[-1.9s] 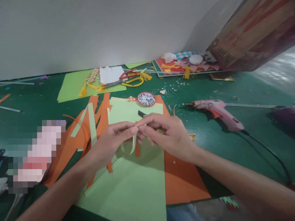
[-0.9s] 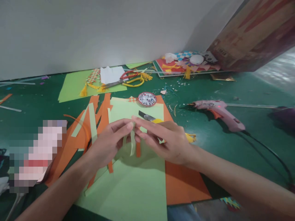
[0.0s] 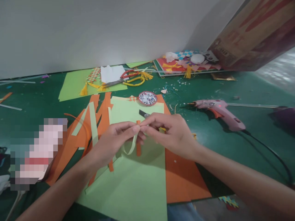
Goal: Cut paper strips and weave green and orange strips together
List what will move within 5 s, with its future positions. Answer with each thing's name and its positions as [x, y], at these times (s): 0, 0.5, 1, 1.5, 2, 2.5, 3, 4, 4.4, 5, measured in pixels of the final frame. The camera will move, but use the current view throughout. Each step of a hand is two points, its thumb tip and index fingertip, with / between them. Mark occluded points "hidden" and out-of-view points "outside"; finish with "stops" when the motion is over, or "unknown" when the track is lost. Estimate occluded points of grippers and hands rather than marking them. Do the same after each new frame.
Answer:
light green paper strip: [134, 142] [138, 130] [139, 130] [142, 126] [145, 122] [147, 119] [147, 119] [149, 114] stops
left hand: [141, 125]/[143, 138] [145, 132]/[142, 145] [142, 134]/[142, 149] [141, 133]/[144, 148] [141, 131]/[144, 147] [141, 131]/[144, 147] [140, 130]/[137, 147] [136, 126]/[139, 138] [137, 130]/[141, 136] [133, 126]/[140, 133]
right hand: [141, 127]/[141, 132] [141, 125]/[143, 130] [142, 124]/[145, 129] [144, 120]/[147, 125] [151, 110]/[154, 116] [156, 105]/[160, 110] [158, 101]/[163, 107] [162, 96]/[169, 103] stops

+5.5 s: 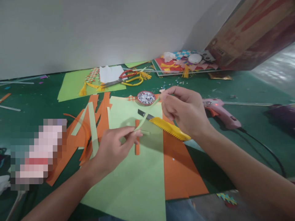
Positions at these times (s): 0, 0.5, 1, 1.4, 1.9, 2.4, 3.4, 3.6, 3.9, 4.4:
light green paper strip: [146, 115] [138, 128] [140, 123] [140, 123] [139, 123] [138, 127] [137, 126] [138, 124] [137, 126] [143, 122]
left hand: [141, 132]/[141, 138] [139, 130]/[142, 143] [138, 130]/[139, 145] [138, 130]/[133, 146] [136, 128]/[134, 146] [138, 130]/[136, 146] [137, 130]/[136, 148] [137, 129]/[135, 148] [137, 131]/[136, 147] [137, 131]/[135, 150]
right hand: [159, 96]/[164, 103] [137, 125]/[143, 130] [143, 115]/[147, 121] [143, 114]/[147, 120] [143, 114]/[147, 120] [137, 123]/[144, 128] [136, 124]/[143, 128] [141, 115]/[140, 124] [135, 124]/[143, 130] [146, 114]/[152, 120]

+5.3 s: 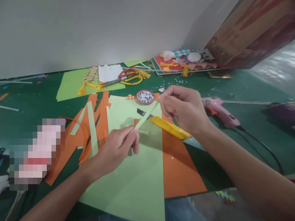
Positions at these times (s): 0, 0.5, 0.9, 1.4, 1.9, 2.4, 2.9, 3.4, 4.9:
light green paper strip: [147, 115] [147, 115] [146, 114] [148, 109] [143, 135] [141, 136] [141, 141] hidden hidden
light green paper strip: hidden hidden hidden [104, 171] [104, 171] [104, 171] [104, 171] [104, 171] [115, 163]
orange paper strip: hidden hidden hidden [107, 156] [107, 156] [107, 156] [107, 156] [107, 166] hidden
orange paper strip: hidden hidden hidden [95, 166] [95, 166] [95, 166] [95, 166] [95, 166] [104, 163]
left hand: [135, 130]/[135, 148] [137, 130]/[145, 136] [134, 128]/[136, 147] [115, 111]/[125, 115] [97, 101]/[103, 116] [108, 119]/[111, 108] [104, 105]/[107, 105] [87, 101]/[92, 103] [93, 100]/[105, 109]
right hand: [156, 96]/[167, 105] [157, 96]/[167, 104] [158, 95]/[167, 103] [159, 95]/[167, 103] [145, 118]/[144, 121] [143, 118]/[139, 114] [139, 126]/[133, 124] [102, 154]/[105, 155] [117, 150]/[119, 152]

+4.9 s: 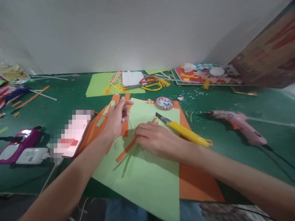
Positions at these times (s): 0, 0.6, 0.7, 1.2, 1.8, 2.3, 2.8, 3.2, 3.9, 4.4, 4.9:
light green paper strip: [130, 157] [137, 117] [137, 117] [141, 120] [149, 116] [138, 110] [139, 106] [142, 115] [142, 123] [144, 127] [148, 128]
orange paper strip: hidden hidden hidden hidden hidden hidden [155, 111] [178, 114] [171, 115] [171, 112] [169, 118]
orange paper strip: [126, 150] [125, 144] stops
left hand: [125, 96]/[134, 105] [135, 119]/[141, 117] [134, 119]/[140, 118] [145, 99]/[147, 111] [149, 112]/[151, 111] [138, 108]/[141, 104] [139, 105]/[143, 103] [143, 107]/[151, 114] [148, 113]/[151, 115] [153, 112]/[150, 113] [157, 117]/[153, 111]
right hand: [139, 142]/[139, 145] [152, 118]/[155, 124] [154, 117]/[156, 124] [155, 118]/[162, 124] [159, 109]/[160, 111] [142, 147]/[146, 138] [159, 115]/[162, 121] [174, 99]/[175, 107] [170, 98]/[171, 107] [170, 98]/[171, 106] [170, 100]/[167, 107]

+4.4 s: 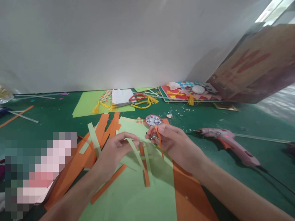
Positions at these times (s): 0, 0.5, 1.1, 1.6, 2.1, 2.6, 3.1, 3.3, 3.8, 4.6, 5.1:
light green paper strip: [136, 152] [141, 155] [132, 148] [135, 140] [148, 148] [144, 142] [145, 143] [144, 144] [145, 144] [145, 144] [148, 146]
orange paper strip: [160, 141] [158, 151] [134, 148] [138, 140] [137, 144] [136, 148] [133, 145] [134, 145] [136, 145] [137, 144] [140, 144]
left hand: [141, 141]/[139, 141] [145, 148]/[141, 141] [140, 140]/[136, 138] [139, 141]/[134, 138] [149, 149]/[142, 134] [149, 146]/[145, 152] [142, 138]/[141, 151] [142, 139]/[141, 153] [145, 143]/[142, 156] [141, 140]/[143, 150] [144, 143]/[147, 143]
right hand: [157, 127]/[159, 135] [156, 131]/[154, 138] [135, 171]/[133, 130] [147, 144]/[142, 143] [151, 145]/[139, 140] [146, 147]/[137, 142] [145, 151]/[151, 157] [145, 148]/[154, 157] [146, 147]/[154, 157] [148, 147]/[154, 154] [148, 143]/[151, 155]

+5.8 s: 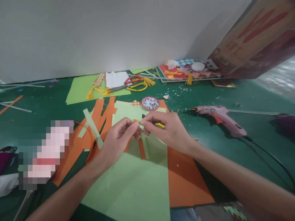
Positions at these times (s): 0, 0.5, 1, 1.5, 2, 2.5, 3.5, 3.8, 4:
light green paper strip: [141, 126] [141, 127] [140, 128] [140, 128] [141, 131] [141, 132] [136, 127] [118, 102] [113, 94]
orange paper strip: [134, 125] [134, 124] [135, 124] [136, 124] [138, 127] [133, 147] [124, 143] [107, 128] [99, 125]
left hand: [138, 122]/[138, 133] [137, 123]/[135, 134] [137, 124]/[135, 134] [138, 124]/[137, 134] [142, 127]/[141, 138] [139, 128]/[138, 139] [129, 122]/[128, 132] [99, 105]/[101, 113] [97, 106]/[97, 109]
right hand: [143, 122]/[147, 132] [143, 123]/[147, 133] [141, 124]/[143, 132] [142, 124]/[146, 132] [142, 126]/[144, 133] [142, 132]/[146, 136] [142, 128]/[148, 133] [143, 122]/[147, 127] [133, 136]/[130, 138]

